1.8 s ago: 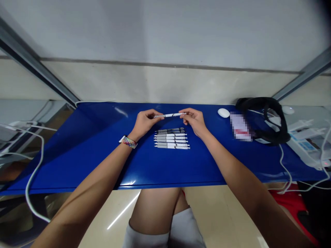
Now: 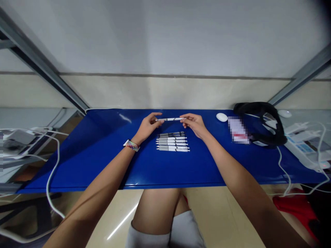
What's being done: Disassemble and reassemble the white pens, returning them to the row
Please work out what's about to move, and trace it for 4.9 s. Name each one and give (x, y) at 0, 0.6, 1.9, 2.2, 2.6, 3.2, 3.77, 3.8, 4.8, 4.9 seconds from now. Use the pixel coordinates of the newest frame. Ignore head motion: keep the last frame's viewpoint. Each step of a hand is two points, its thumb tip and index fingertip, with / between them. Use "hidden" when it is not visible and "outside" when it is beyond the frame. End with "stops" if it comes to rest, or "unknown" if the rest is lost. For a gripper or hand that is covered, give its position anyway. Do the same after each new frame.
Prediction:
left hand: (163, 120)/(164, 119) (163, 121)/(162, 117) (158, 117)/(158, 116) (158, 117)/(158, 115) (157, 116)/(158, 115) (156, 115)/(156, 119) (155, 114)/(156, 120) (155, 114)/(156, 120) (160, 116)/(158, 126) (161, 118)/(159, 124)
right hand: (181, 120)/(181, 117) (182, 119)/(182, 117) (189, 117)/(187, 115) (190, 117)/(189, 114) (192, 115)/(190, 113) (193, 114)/(192, 113) (194, 114)/(192, 113) (194, 114)/(192, 113) (182, 119)/(181, 117) (182, 119)/(181, 117)

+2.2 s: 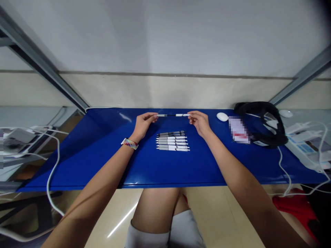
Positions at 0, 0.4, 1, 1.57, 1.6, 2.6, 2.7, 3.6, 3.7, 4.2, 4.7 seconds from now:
left hand: (158, 116)/(158, 114) (157, 115)/(158, 115) (156, 114)/(156, 118) (155, 113)/(156, 119) (155, 113)/(156, 119) (160, 115)/(158, 125) (161, 118)/(159, 123) (163, 121)/(161, 109) (163, 120)/(160, 108) (163, 122)/(164, 122) (163, 119)/(162, 117)
right hand: (190, 116)/(189, 114) (192, 115)/(191, 113) (193, 114)/(192, 112) (194, 114)/(192, 112) (194, 114)/(192, 112) (182, 119)/(181, 117) (182, 119)/(181, 117) (182, 118)/(181, 117) (182, 119)/(181, 117) (182, 118)/(181, 117) (187, 111)/(182, 112)

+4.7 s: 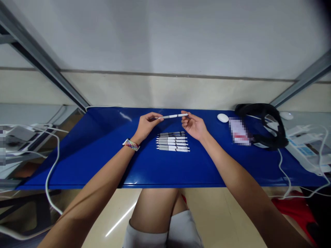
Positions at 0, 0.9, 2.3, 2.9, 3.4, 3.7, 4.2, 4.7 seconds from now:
right hand: (187, 112)/(182, 113) (190, 110)/(186, 110) (192, 114)/(188, 110) stops

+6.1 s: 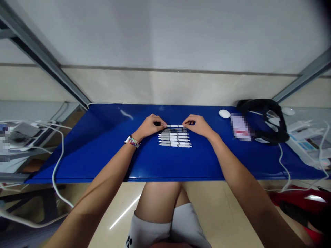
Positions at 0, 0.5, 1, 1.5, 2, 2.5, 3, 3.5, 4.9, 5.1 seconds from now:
white pen with grey grip: (175, 145) (175, 145) (175, 145) (174, 148) (174, 148) (174, 148) (176, 152) (177, 116) (172, 116) (173, 116)
left hand: (167, 126)/(167, 127) (166, 125)/(167, 128) (163, 119)/(166, 116) (162, 120)/(167, 121) (160, 121)/(164, 122) (157, 121)/(160, 122) (156, 119)/(160, 122) (172, 115)/(170, 119) (165, 118)/(164, 118) (165, 118)/(163, 119)
right hand: (184, 125)/(183, 126) (184, 125)/(183, 127) (186, 122)/(182, 119) (185, 125)/(180, 123) (180, 133)/(175, 132) (177, 154)/(173, 151) (179, 154)/(180, 155) (181, 118)/(182, 120) (182, 115)/(182, 114) (181, 114)/(182, 114)

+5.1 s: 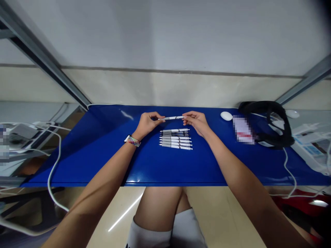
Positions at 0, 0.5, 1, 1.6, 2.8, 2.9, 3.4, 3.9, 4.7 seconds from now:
left hand: (166, 121)/(164, 121) (167, 119)/(169, 120) (166, 117)/(165, 115) (164, 116)/(163, 120) (160, 114)/(161, 111) (159, 113)/(160, 111) stops
right hand: (183, 117)/(183, 116) (183, 117)/(183, 116) (183, 116)/(184, 115) (184, 116)/(184, 115) (189, 114)/(188, 113) (189, 113)/(188, 112) (191, 112)/(191, 112) stops

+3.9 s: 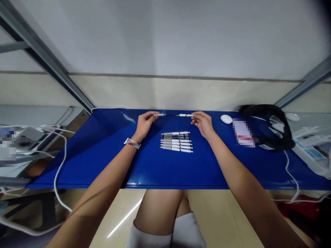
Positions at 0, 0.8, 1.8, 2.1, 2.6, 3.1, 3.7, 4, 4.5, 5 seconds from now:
left hand: (158, 116)/(159, 113) (158, 116)/(160, 115) (164, 118)/(163, 125) (166, 122)/(165, 114) (166, 123)/(165, 111) (166, 123)/(165, 122) (167, 122)/(166, 120) (166, 120)/(165, 117) stops
right hand: (193, 115)/(193, 115) (193, 115)/(193, 115) (184, 120)/(184, 118) (185, 119)/(184, 118) (184, 119)/(184, 118) (184, 119)/(184, 118) (188, 115)/(184, 115) (189, 113)/(184, 113) (191, 111)/(185, 112) (191, 111)/(185, 112)

